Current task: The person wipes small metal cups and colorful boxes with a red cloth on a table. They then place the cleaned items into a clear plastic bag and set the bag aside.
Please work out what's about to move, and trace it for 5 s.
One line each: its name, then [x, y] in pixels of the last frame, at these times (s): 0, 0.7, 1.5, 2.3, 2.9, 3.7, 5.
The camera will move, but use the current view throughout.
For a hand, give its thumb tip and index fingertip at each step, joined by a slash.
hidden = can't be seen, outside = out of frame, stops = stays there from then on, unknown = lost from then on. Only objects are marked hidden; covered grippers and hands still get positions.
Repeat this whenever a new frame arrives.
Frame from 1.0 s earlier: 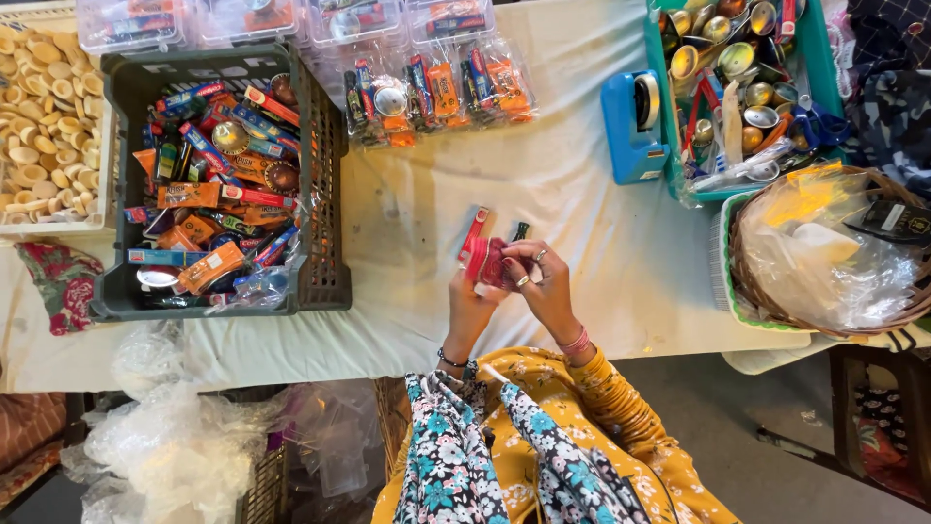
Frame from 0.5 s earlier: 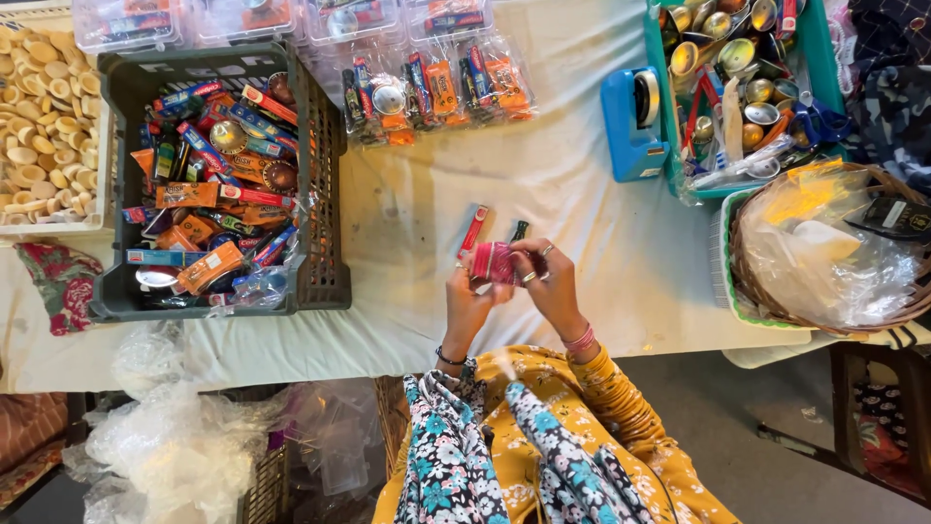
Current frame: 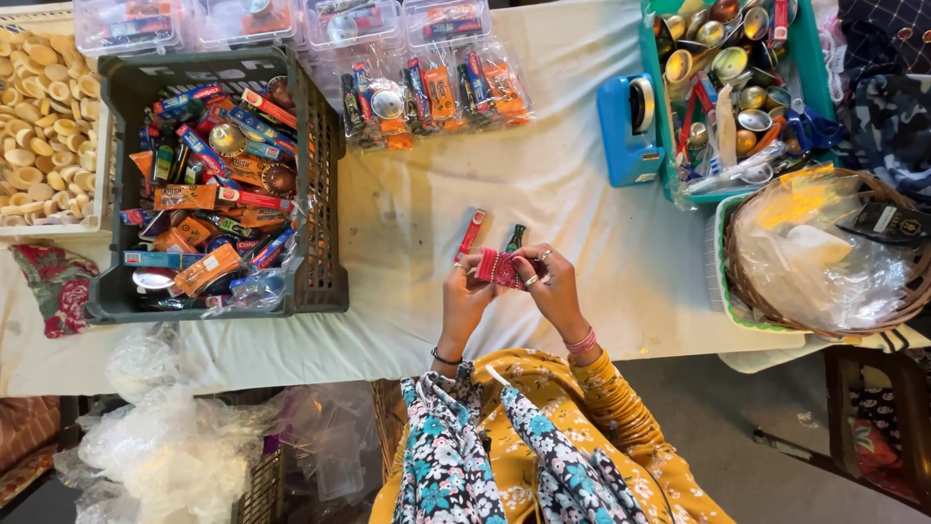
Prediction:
red dotted cloth: [502, 269] [477, 251] [481, 252] [546, 205] [588, 216] [513, 157] [550, 185]
slim red box: [470, 234] [470, 234] [470, 234] [470, 234] [468, 229] [518, 130] [570, 175]
left hand: [498, 279]/[491, 259] [487, 267]/[487, 237] [480, 261]/[488, 238] [481, 233]/[489, 210] [464, 249]/[457, 238] [500, 183]/[488, 161] [551, 236]/[536, 204]
right hand: [518, 259]/[516, 255] [496, 273]/[497, 245] [503, 261]/[491, 237] [562, 218]/[562, 189] [600, 235]/[602, 205] [536, 166]/[510, 175] [568, 190]/[554, 182]

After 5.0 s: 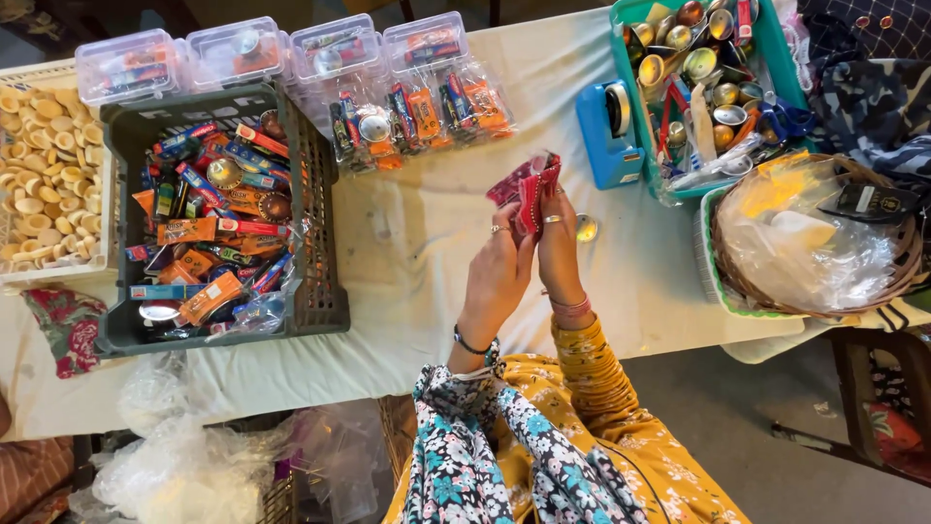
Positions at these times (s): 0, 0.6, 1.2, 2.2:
red dotted cloth: [525, 191] [493, 220] [512, 235] [513, 236]
slim red box: [535, 178] [495, 182] [506, 247] [498, 230]
left hand: [530, 240]/[513, 210] [504, 237]/[448, 181] [530, 301]/[496, 190] [534, 270]/[488, 180]
right hand: [543, 194]/[530, 188] [514, 204]/[491, 205] [523, 206]/[501, 200] [516, 204]/[506, 186]

